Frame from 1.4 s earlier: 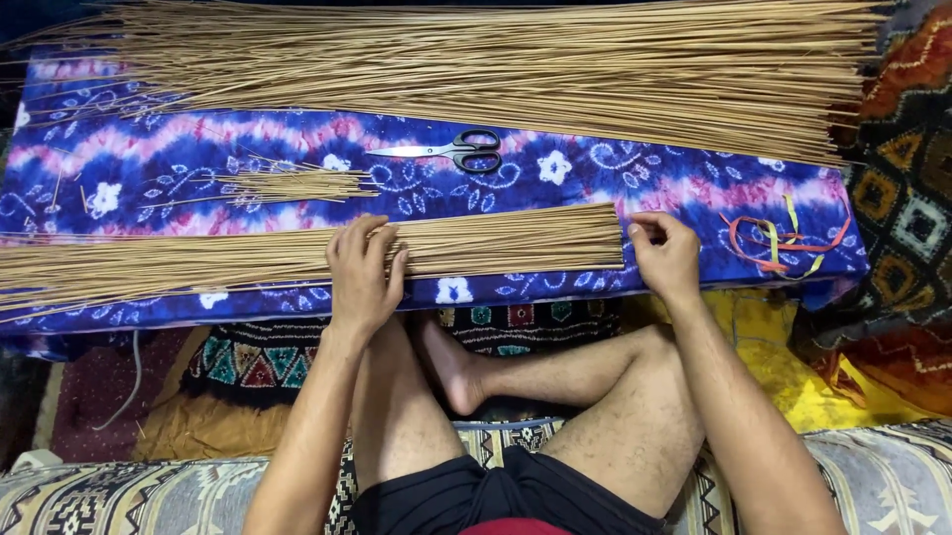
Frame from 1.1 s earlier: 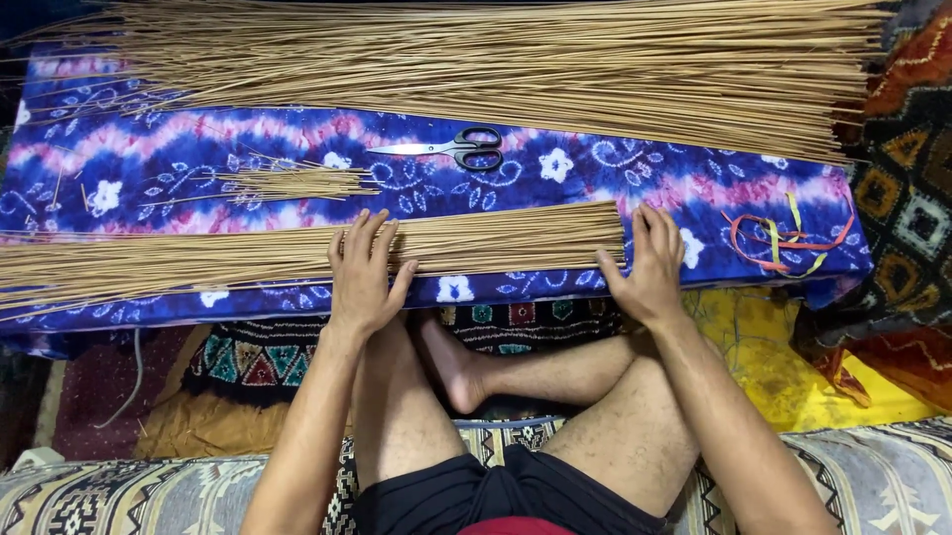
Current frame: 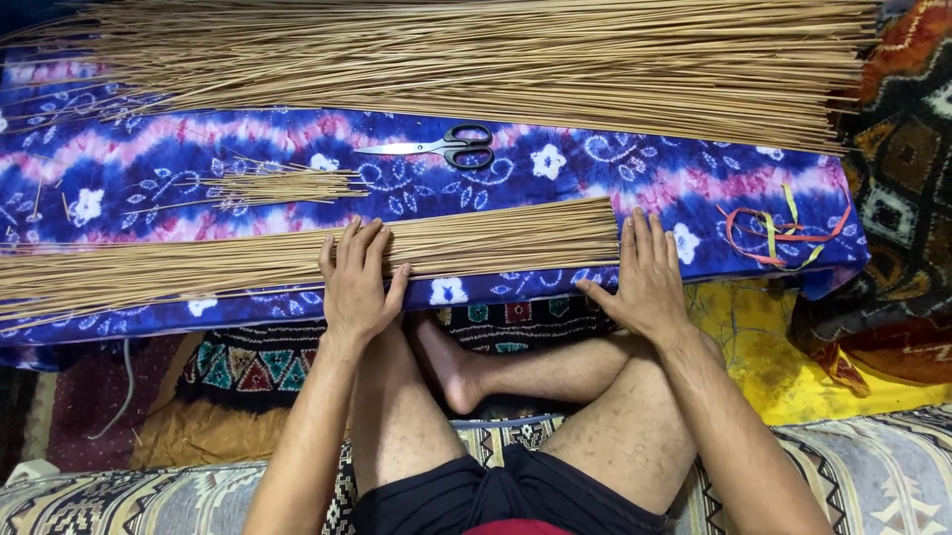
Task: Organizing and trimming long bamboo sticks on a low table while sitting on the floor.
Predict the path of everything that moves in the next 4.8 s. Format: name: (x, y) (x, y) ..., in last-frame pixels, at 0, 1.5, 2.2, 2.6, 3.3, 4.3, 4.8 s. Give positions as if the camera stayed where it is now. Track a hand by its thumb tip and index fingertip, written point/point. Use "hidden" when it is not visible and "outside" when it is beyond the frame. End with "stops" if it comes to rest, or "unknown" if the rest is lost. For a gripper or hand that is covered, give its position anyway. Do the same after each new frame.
pair of long thin bamboo sticks: hidden hidden hidden (406, 126) (373, 124) (357, 224) (358, 243)
left hand: (409, 263)/(388, 229) (410, 266)/(393, 233) (414, 151)/(410, 136) (412, 111)/(409, 108) (435, 109)/(441, 110) (434, 223)/(445, 222) (473, 230)/(479, 234)
right hand: (578, 279)/(627, 226) (539, 256)/(578, 189) (510, 165)/(516, 140) (498, 146)/(502, 126) (486, 128)/(478, 92) (567, 219)/(563, 210) (546, 230)/(548, 224)

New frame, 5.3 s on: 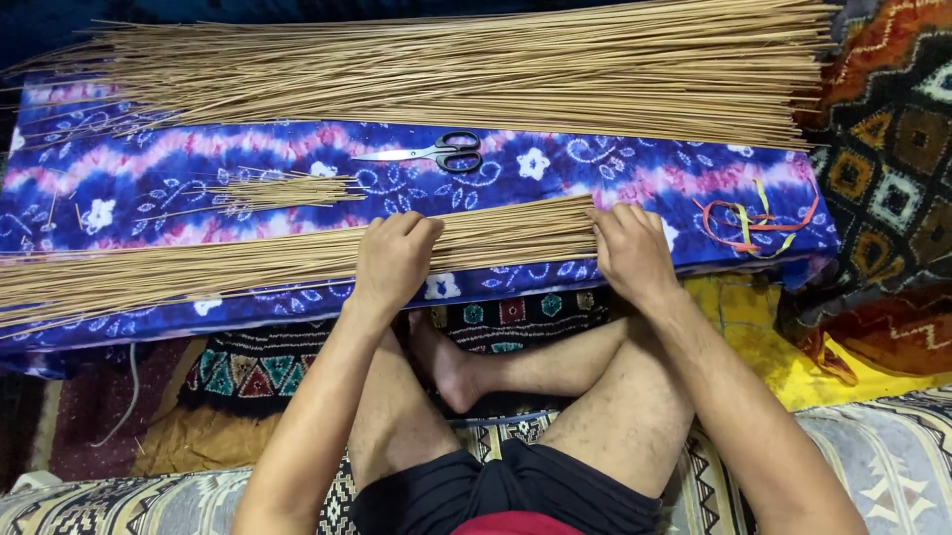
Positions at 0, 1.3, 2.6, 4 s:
left hand: (439, 228)/(439, 231) (408, 250)/(403, 245) (415, 246)/(413, 238) (406, 233)/(415, 225)
right hand: (596, 226)/(592, 214) (599, 219)/(597, 211) (598, 229)/(596, 221) (610, 217)/(614, 206)

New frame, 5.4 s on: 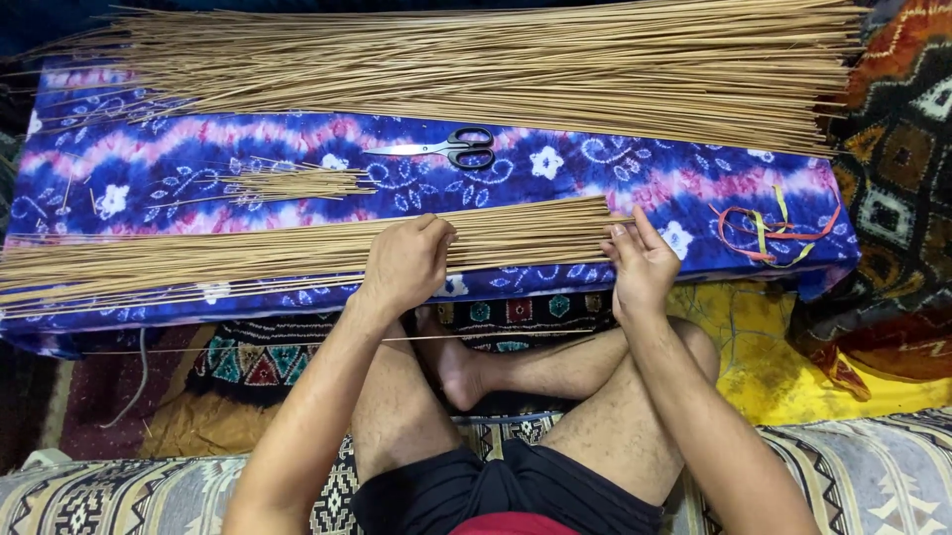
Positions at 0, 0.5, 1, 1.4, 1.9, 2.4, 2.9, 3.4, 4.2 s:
pair of long thin bamboo sticks: (342, 250) (374, 272) (464, 274) (527, 269) (603, 303) (611, 304) (656, 310) (634, 316) (604, 320)
left hand: (445, 238)/(446, 241) (488, 269)/(487, 268) (443, 269)/(439, 271) (435, 270)/(431, 267) (471, 280)/(465, 279) (459, 268)/(456, 272) (437, 265)/(436, 266) (401, 246)/(408, 229) (408, 220)/(415, 201)
right hand: (618, 231)/(640, 209) (516, 268)/(514, 267) (545, 275)/(544, 274) (564, 278)/(556, 275) (528, 292)/(517, 285) (525, 286)/(519, 277) (569, 288)/(560, 281) (545, 281)/(534, 276) (536, 292)/(524, 297)

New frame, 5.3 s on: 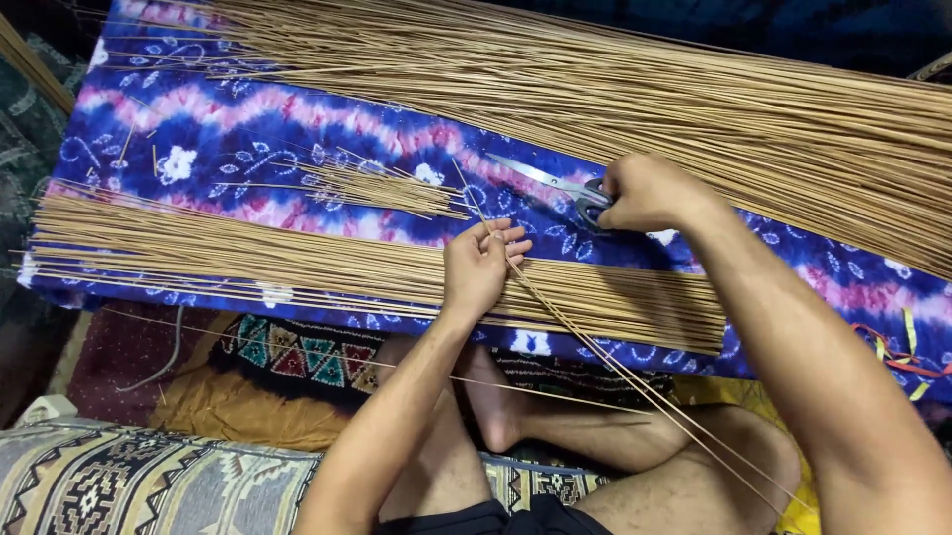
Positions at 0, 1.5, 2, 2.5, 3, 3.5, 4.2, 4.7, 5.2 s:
black-handled scissors: (573, 190) (625, 204) (628, 211) (630, 211) (620, 211) (601, 211) stops
pair of long thin bamboo sticks: (617, 369) (640, 381) (641, 386) (641, 387) (640, 389) (643, 381) (749, 389) (732, 375) (676, 334)
left hand: (497, 237)/(508, 223) (575, 239)/(587, 234) (575, 239)/(586, 235) (573, 241)/(587, 240) (573, 239)/(585, 237) (543, 224)/(555, 215) (466, 214)/(384, 196) (536, 295)/(534, 297) (509, 299)/(520, 290)
right hand: (609, 227)/(614, 212) (647, 230)/(679, 230) (641, 238)/(683, 230) (642, 247)/(681, 232) (638, 247)/(673, 233) (639, 229)/(638, 212) (597, 305)/(592, 317) (580, 320)/(569, 315) (616, 318)/(610, 312)

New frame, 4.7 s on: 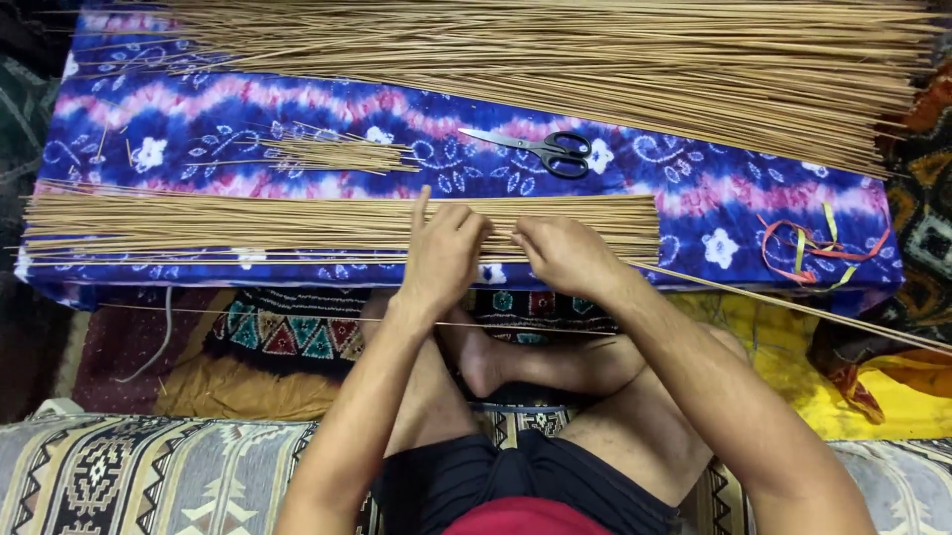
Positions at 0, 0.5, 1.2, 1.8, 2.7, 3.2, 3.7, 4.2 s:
pair of long thin bamboo sticks: (662, 272) (615, 249) (527, 233) (363, 219) (363, 216) (362, 215) hidden hidden
left hand: (486, 231)/(484, 233) (464, 240)/(473, 230) (426, 234)/(429, 229) (444, 228)/(448, 222) (444, 216)/(442, 214) (445, 219)/(443, 208) (450, 228)/(445, 201) (471, 256)/(445, 205)
right hand: (524, 243)/(517, 244) (560, 243)/(557, 242) (612, 242)/(616, 243) (632, 229)/(626, 229) (657, 216)/(664, 204) (654, 218)/(663, 208) (626, 260)/(671, 219) (614, 267)/(669, 219)

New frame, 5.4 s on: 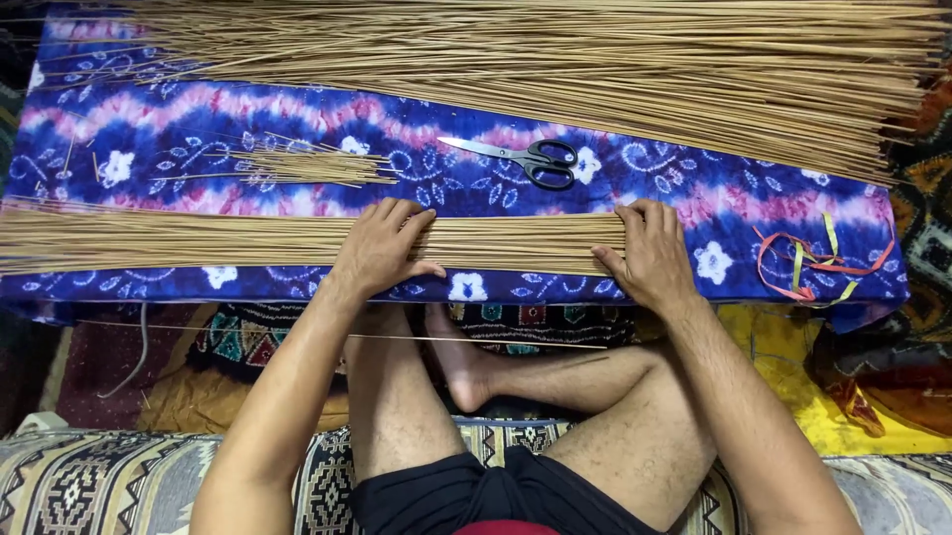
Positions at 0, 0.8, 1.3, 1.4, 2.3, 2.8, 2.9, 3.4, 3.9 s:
single long thin bamboo stick: (351, 336) (344, 337) (304, 395) (295, 400) (330, 253) (335, 247) (335, 246) hidden hidden
left hand: (443, 271)/(434, 213) (449, 350)/(449, 325) (423, 378)/(425, 365) (414, 377)/(416, 362) (410, 238)/(421, 234) (414, 232)/(412, 223) (413, 232)/(411, 221) (415, 240)/(408, 212) (421, 244)/(408, 213)
right hand: (594, 248)/(619, 210) (513, 344)/(517, 314) (532, 365)/(523, 350) (553, 367)/(539, 353) (622, 238)/(628, 228) (647, 234)/(644, 227) (651, 234)/(645, 227) (628, 253)/(657, 220) (615, 260)/(648, 227)

